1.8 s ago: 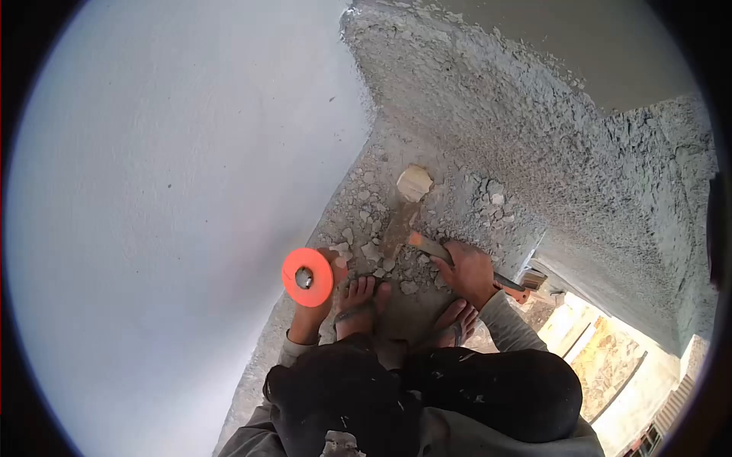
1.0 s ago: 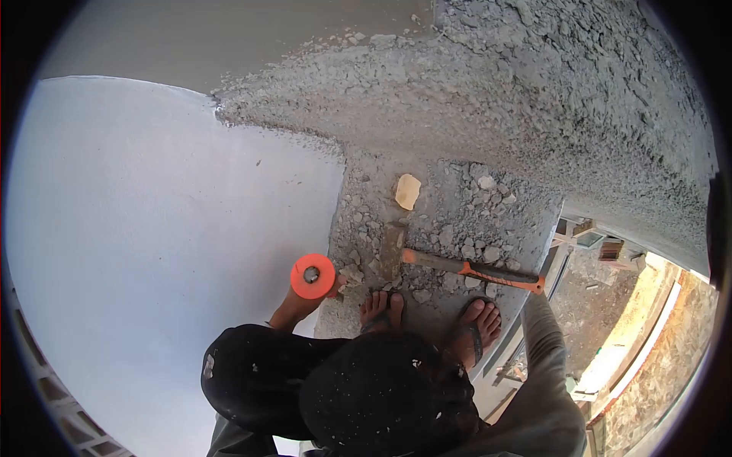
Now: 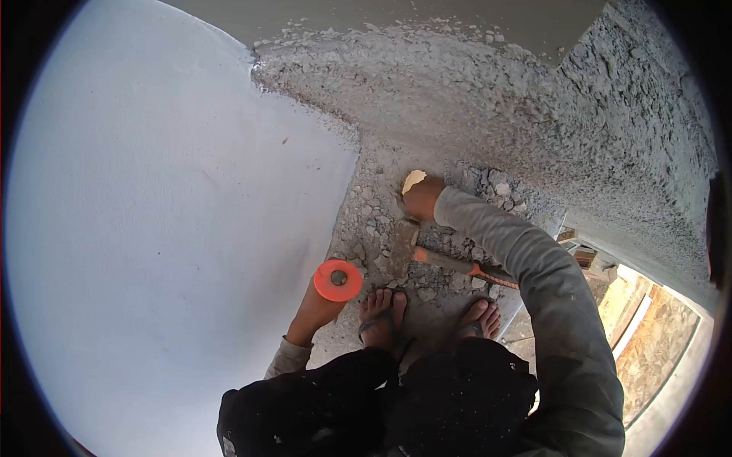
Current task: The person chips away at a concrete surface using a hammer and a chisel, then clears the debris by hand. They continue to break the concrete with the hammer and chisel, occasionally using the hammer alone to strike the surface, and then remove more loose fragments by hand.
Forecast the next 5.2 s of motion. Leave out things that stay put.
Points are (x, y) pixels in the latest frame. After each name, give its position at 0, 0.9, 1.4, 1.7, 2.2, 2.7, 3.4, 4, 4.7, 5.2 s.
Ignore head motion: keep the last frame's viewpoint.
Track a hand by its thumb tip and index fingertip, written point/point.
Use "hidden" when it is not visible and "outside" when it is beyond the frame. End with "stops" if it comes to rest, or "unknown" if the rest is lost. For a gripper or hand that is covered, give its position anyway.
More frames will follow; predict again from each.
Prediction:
chisel with orange hand guard: (339, 280) (310, 333) (311, 340) (311, 341) (312, 342) (312, 337) (312, 330) stops
left hand: (354, 290)/(350, 277) (326, 334)/(322, 322) (326, 340)/(322, 327) stops

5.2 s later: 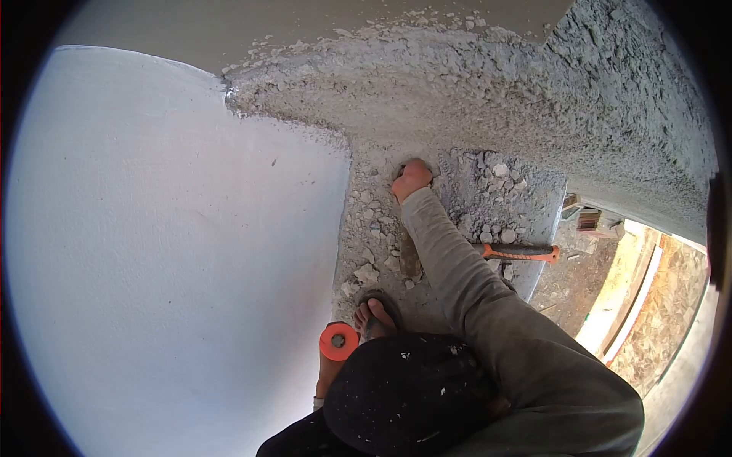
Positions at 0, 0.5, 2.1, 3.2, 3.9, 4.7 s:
sledgehammer with orange and black handle: (486, 250) (486, 250) (461, 249) (520, 275) (571, 266) (495, 236)
chisel with orange hand guard: (339, 342) (340, 341) hidden (460, 226) (462, 192) (454, 186)
right hand: (399, 177)/(402, 173) (395, 184)/(401, 174) (476, 248)/(479, 234) (515, 306)/(521, 297) (560, 289)/(561, 292) (480, 247)/(475, 254)

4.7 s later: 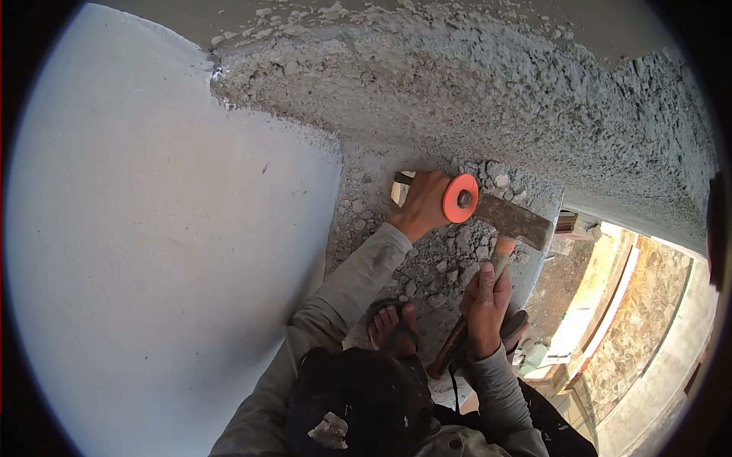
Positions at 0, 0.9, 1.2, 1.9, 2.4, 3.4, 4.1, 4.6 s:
sledgehammer with orange and black handle: (502, 251) (472, 242) (523, 270) (532, 270) (487, 267) (540, 309) (533, 270) (524, 255)
chisel with orange hand guard: (454, 197) (425, 204) (461, 268) (462, 280) (409, 299) (427, 185) (437, 180) (422, 211)
left hand: (466, 204)/(458, 197) (446, 216)/(445, 199) (476, 267)/(470, 259) (477, 279)/(472, 268) (430, 290)/(421, 280) (440, 168)/(432, 170) (449, 171)/(441, 163) (438, 199)/(433, 192)
right hand: (487, 262)/(480, 269) (461, 258)/(460, 259) (507, 280)/(501, 282) (520, 285)/(513, 292) (480, 295)/(485, 300) (493, 294)/(503, 289) (495, 259)/(488, 265) (501, 267)/(497, 273)

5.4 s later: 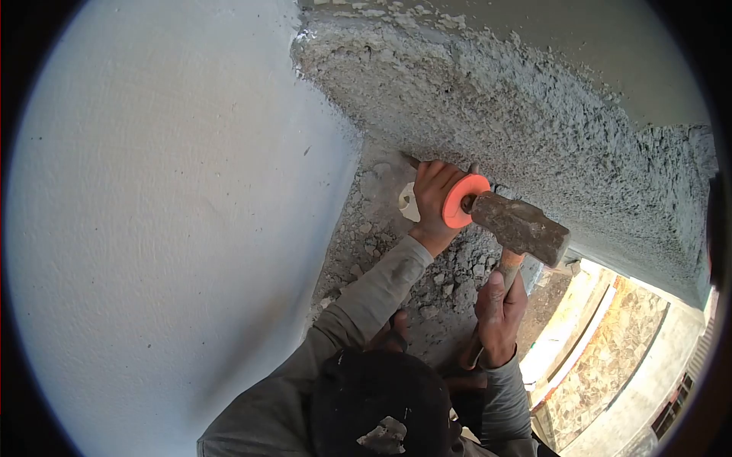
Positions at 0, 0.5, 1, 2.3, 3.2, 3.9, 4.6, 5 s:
sledgehammer with orange and black handle: (510, 260) (523, 271) (530, 275) (507, 296) (392, 308) hidden hidden (358, 341)
chisel with orange hand guard: (457, 198) (456, 192) (445, 241) (384, 329) (322, 406) (312, 398) (312, 393) (317, 408)
loose concrete rubble: (451, 280) (451, 280) (451, 280) (451, 280) (451, 280) (451, 280) (400, 277) (384, 276)
left hand: (478, 175)/(468, 191) (475, 185)/(465, 181) (464, 227)/(456, 235) (406, 316)/(395, 320) (355, 407)/(340, 395) (316, 400)/(307, 401) (318, 396)/(313, 398) (355, 389)/(342, 382)
right hand: (497, 277)/(492, 288) (507, 280)/(497, 289) (517, 289)/(512, 299) (536, 325)/(537, 306) (417, 332)/(399, 315) (364, 356)/(349, 339) (363, 305)/(340, 303) (379, 316)/(361, 305)

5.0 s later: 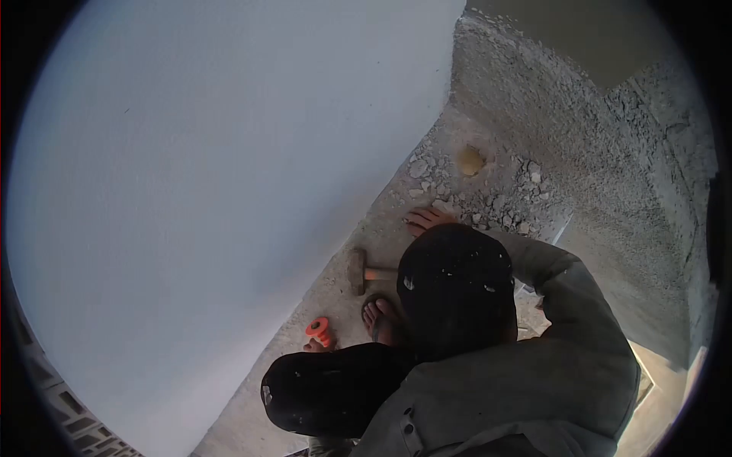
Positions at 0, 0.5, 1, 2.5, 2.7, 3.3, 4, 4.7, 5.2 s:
sledgehammer with orange and black handle: (377, 274) (377, 274) (377, 274) (389, 286) (379, 289) (354, 290) (548, 306) (562, 292) (559, 273)
chisel with orange hand guard: (321, 334) (330, 324) (330, 324) (330, 324) (328, 335) (338, 312) (566, 233) (584, 223) (585, 224)
loose concrete rubble: (440, 194) (430, 224) (428, 215) (461, 219) stops
left hand: (365, 324)/(356, 313) (342, 280)/(345, 261) (427, 210)/(422, 187) (374, 290)/(378, 280) (327, 330)/(305, 340) (348, 327)/(343, 323) (552, 241)/(558, 229) (575, 226)/(577, 221) (574, 226)/(578, 219)
right hand: (419, 243)/(407, 228) (417, 192)/(422, 172) (426, 202)/(425, 184) (426, 286)/(424, 270) (417, 283)/(415, 273) (390, 285)/(385, 286) (560, 292)/(558, 284) (592, 277)/(587, 272) (589, 266)/(581, 261)

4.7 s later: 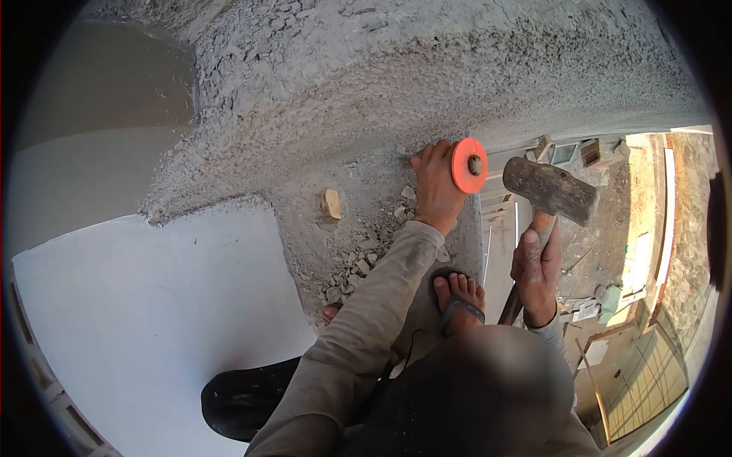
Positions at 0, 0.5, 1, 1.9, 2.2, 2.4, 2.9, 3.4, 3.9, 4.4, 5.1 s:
sledgehammer with orange and black handle: (542, 224) (526, 200) (542, 203) (537, 196) (542, 195) (524, 193) (541, 203) (522, 196) (533, 205) (523, 193) (527, 195)
chisel with orange hand guard: (463, 165) (470, 158) (473, 155) (473, 152) (474, 152) (475, 153) (475, 154) (472, 156) (462, 153) stops
left hand: (469, 164)/(466, 155) (471, 161)/(467, 149) (469, 156)/(467, 143) (470, 147)/(465, 137) (470, 149)/(465, 141) (474, 149)/(468, 141) (469, 155)/(465, 147) (466, 161)/(461, 155) (460, 156)/(453, 144) stops
right hand: (530, 229)/(528, 213) (521, 208)/(513, 200) (525, 201)/(516, 194) (524, 195)/(519, 208) (535, 197)/(526, 207) (523, 191)/(521, 207) (524, 201)/(517, 209) (516, 198)/(514, 212) (517, 201)/(512, 211) (510, 195)/(504, 205) (510, 191)/(509, 207)

